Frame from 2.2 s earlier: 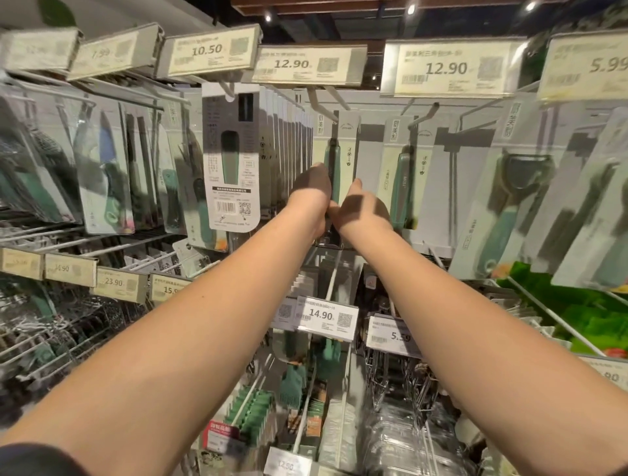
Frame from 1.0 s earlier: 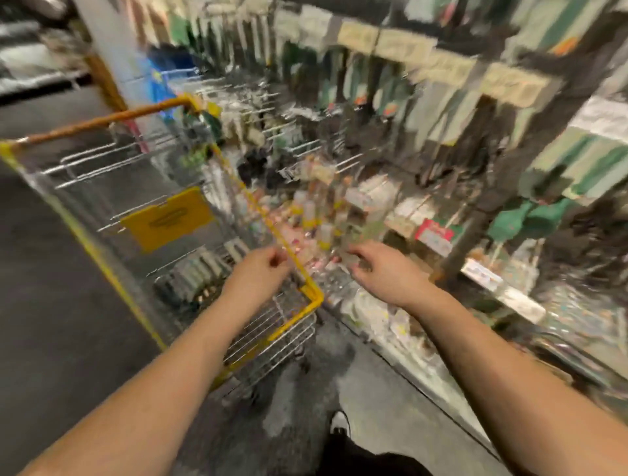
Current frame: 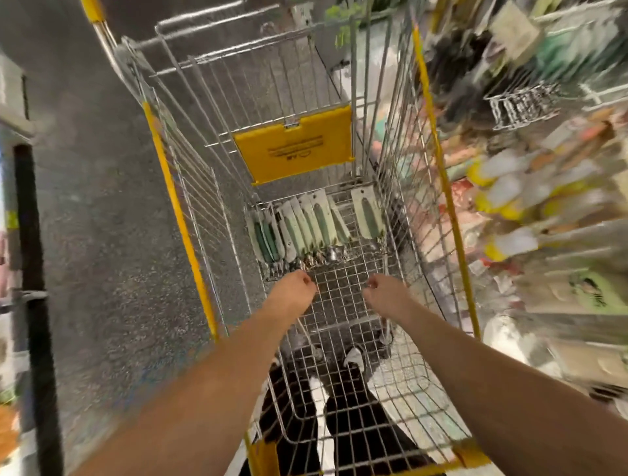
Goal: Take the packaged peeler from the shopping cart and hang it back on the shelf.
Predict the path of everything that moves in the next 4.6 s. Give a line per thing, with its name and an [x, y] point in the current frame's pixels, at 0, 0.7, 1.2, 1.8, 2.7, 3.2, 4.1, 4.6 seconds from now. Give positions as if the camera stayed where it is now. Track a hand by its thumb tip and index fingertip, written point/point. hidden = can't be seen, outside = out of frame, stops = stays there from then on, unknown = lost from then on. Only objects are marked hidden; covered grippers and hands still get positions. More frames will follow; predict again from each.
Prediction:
green packaged peeler: [369, 218] [363, 209] [343, 216] [339, 216] [329, 225] [355, 236] [335, 245] [334, 227]
green packaged peeler: [321, 223] [321, 223] [321, 223] [321, 223] [310, 223] [337, 234] [312, 239] [292, 239]
left hand: [309, 281]/[310, 285] [328, 237]/[323, 225] [317, 234]/[316, 222] [318, 237]/[313, 225] [308, 239]/[309, 230] [324, 233]/[323, 228] [327, 244]/[327, 252] [307, 238]/[306, 245]
right hand: [363, 290]/[368, 284] [345, 218]/[370, 213] [336, 216]/[354, 217] [321, 224]/[344, 217] [318, 227]/[325, 228] [346, 239]/[347, 236] [334, 248]/[332, 244] [330, 248]/[348, 230]

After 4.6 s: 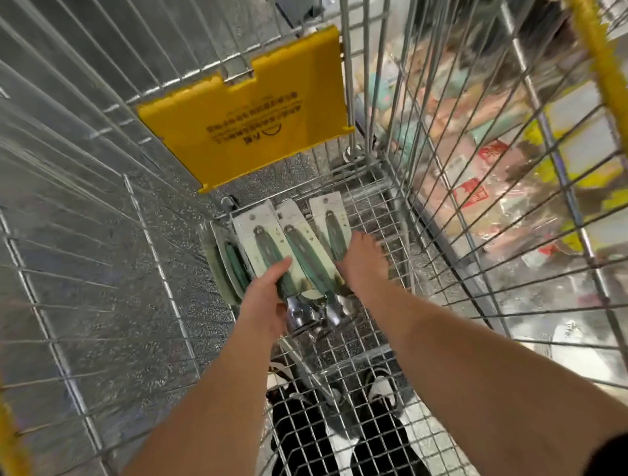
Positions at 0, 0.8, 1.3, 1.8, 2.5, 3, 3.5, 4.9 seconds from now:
green packaged peeler: [335, 236] [357, 273] [358, 251] [330, 242] outside hidden hidden hidden
green packaged peeler: [275, 265] [266, 302] [280, 261] [294, 253] outside hidden hidden hidden
left hand: [297, 263]/[298, 273] [299, 288]/[296, 301] [298, 259]/[278, 269] [316, 257]/[297, 265] outside unknown
right hand: [333, 265]/[356, 235] [372, 282]/[370, 282] [362, 281]/[357, 279] [332, 256]/[330, 268] outside unknown

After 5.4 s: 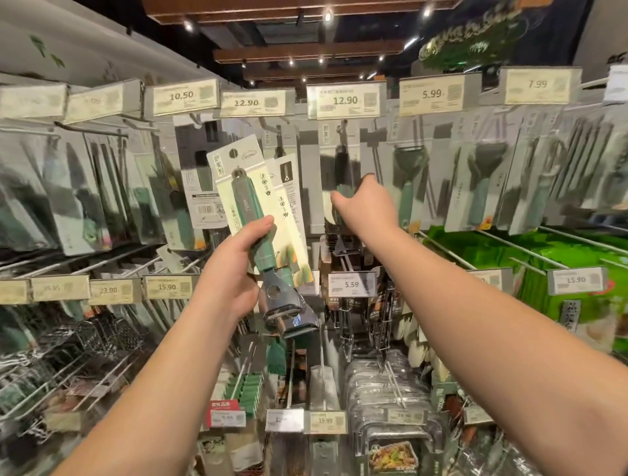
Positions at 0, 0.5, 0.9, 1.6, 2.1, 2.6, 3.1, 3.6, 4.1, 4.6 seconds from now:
green packaged peeler: [342, 177] [339, 173] [338, 172] [330, 178] stops
green packaged peeler: [290, 201] [261, 200] [231, 203] [234, 224] [233, 229] [273, 182] [263, 176] [273, 172] stops
green packaged peeler: [254, 221] [231, 220] [206, 224] [207, 247] [187, 254] [148, 237] [138, 233] [126, 232] [119, 238] [111, 247]
green packaged peeler: [281, 240] [257, 237] [233, 244] [238, 264] [218, 269] [179, 244] [170, 242] [158, 241] [152, 244] [144, 254]
left hand: [276, 218]/[280, 223] [253, 219]/[255, 222] [230, 223]/[232, 227] [217, 244]/[241, 238] [197, 254]/[222, 249] [161, 235]/[181, 230] [162, 228]/[164, 230] [150, 226]/[151, 226] [142, 232]/[144, 232] [132, 242]/[143, 241]
right hand: [337, 190]/[360, 187] [340, 190]/[355, 185] [326, 189]/[353, 192] [241, 228]/[230, 235] [246, 215]/[238, 223] [253, 173]/[303, 148] [242, 169]/[293, 143] [256, 174]/[298, 146] stops

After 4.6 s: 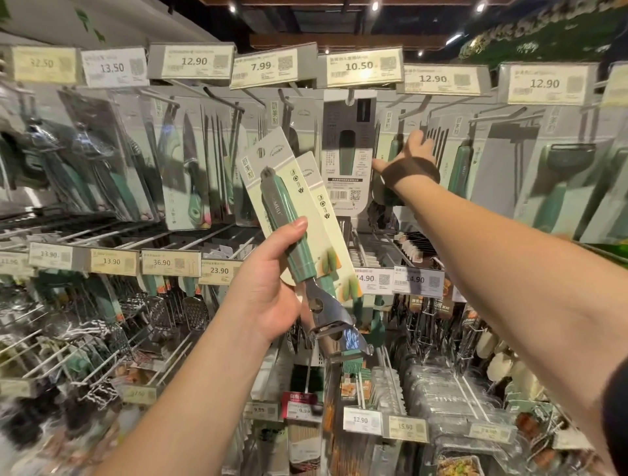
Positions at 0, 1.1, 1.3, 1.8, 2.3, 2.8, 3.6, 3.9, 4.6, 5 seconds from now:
green packaged peeler: [394, 157] [404, 173] stops
green packaged peeler: [289, 228] [387, 294] [396, 301] [415, 302] [435, 270] [501, 202] [485, 174] [472, 171] [467, 170] [465, 173]
green packaged peeler: [323, 238] hidden hidden [391, 329] [400, 291] [406, 227] [408, 232] [401, 234] [394, 240] [401, 242]
left hand: [317, 225]/[317, 224] [392, 317]/[389, 293] [400, 326]/[391, 300] [403, 315]/[395, 304] [405, 284]/[404, 271] [405, 219]/[409, 208] [405, 220]/[410, 209] [397, 222]/[403, 212] [391, 227]/[396, 218] [397, 227]/[404, 222]
right hand: [371, 161]/[414, 137] [377, 331]/[381, 292] [382, 335]/[389, 300] [404, 324]/[417, 301] [420, 291]/[429, 275] [487, 224]/[495, 217] [474, 192]/[495, 190] [464, 191]/[480, 195] [455, 189]/[485, 189] [465, 200]/[476, 192]

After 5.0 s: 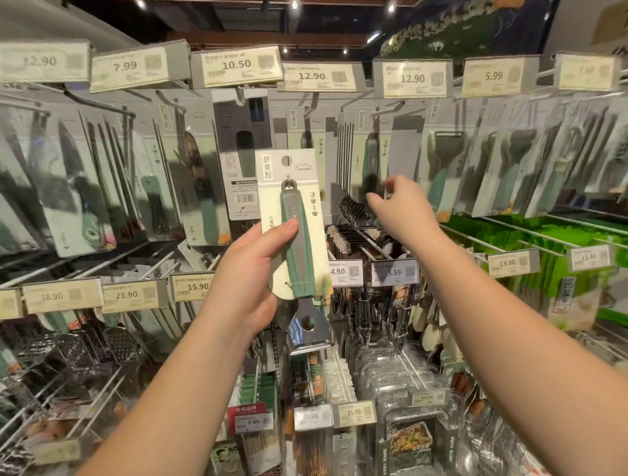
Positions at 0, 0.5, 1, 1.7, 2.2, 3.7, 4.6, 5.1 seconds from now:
green packaged peeler: [296, 240] [322, 193] [319, 170] [315, 162] [312, 155] [331, 179] hidden hidden
left hand: [297, 225]/[305, 219] [327, 192]/[325, 184] [327, 157]/[323, 159] [320, 184]/[289, 171] [313, 182]/[320, 181] [274, 388]/[277, 377] outside outside
right hand: [370, 190]/[381, 182] [318, 235]/[333, 215] [318, 194]/[337, 176] [319, 198]/[325, 184] [318, 202]/[336, 169] [314, 337]/[303, 315] outside outside

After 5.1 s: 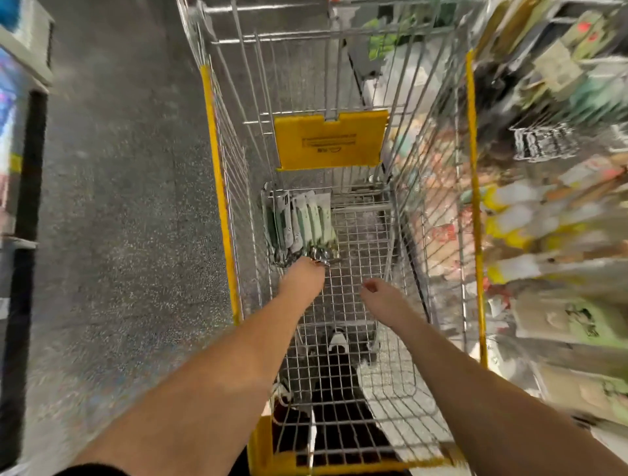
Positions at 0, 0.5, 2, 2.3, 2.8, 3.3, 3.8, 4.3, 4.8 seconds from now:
bunch of green packaged peelers: [287, 226] [287, 226] [300, 242] [311, 254] [320, 282] [356, 312] outside hidden hidden
green packaged peeler: hidden hidden hidden hidden [363, 272] [444, 328] outside hidden hidden
left hand: [318, 266]/[320, 273] [284, 223]/[274, 227] [311, 222]/[300, 242] [321, 249]/[310, 261] [317, 268]/[320, 273] [345, 306]/[365, 310] outside unknown
right hand: [360, 287]/[363, 281] [308, 223]/[309, 221] [305, 239]/[309, 238] [317, 260]/[324, 256] [347, 300]/[350, 295] [399, 359]/[400, 338] outside unknown

